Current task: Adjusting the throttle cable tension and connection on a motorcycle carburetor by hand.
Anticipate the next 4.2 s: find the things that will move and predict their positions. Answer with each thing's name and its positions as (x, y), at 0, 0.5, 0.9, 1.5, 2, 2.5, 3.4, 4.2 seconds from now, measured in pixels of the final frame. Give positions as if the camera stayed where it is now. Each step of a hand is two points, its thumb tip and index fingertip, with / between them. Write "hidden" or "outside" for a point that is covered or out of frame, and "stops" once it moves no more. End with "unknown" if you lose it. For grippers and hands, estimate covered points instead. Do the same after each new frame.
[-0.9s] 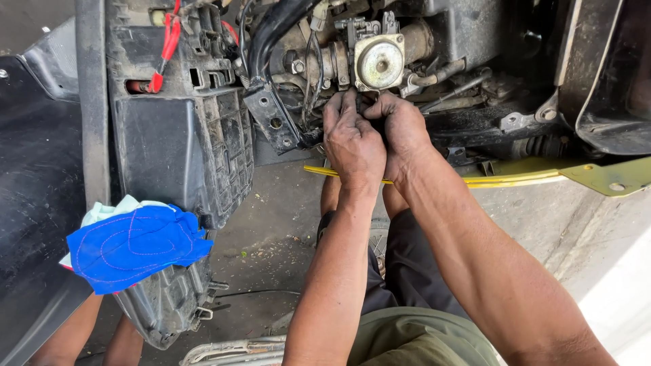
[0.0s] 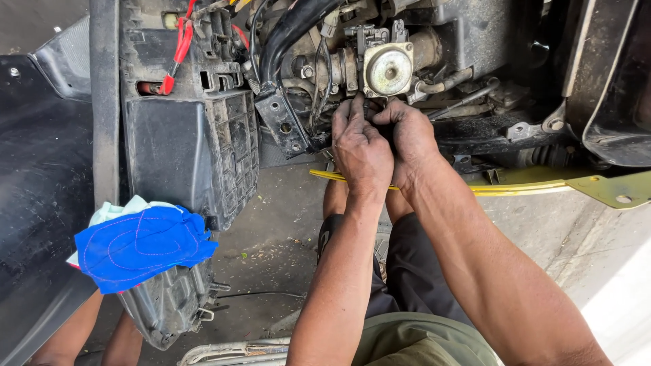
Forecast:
black rubber carburetor hose: (373, 108) (371, 108) (367, 107) (371, 106) (366, 106) (361, 119) stops
left hand: (364, 124)/(361, 95) (363, 123)/(362, 94) (358, 117)/(356, 99) (354, 90)/(350, 91) (353, 113)/(342, 92) (260, 167)/(259, 159) (305, 93)/(309, 64) (289, 70)/(287, 44)
right hand: (376, 118)/(373, 109) (379, 123)/(375, 111) (380, 118)/(373, 102) (392, 132)/(388, 100) (407, 89)/(432, 46) (381, 71)/(408, 49) (357, 90)/(406, 36) (412, 113)/(431, 64)

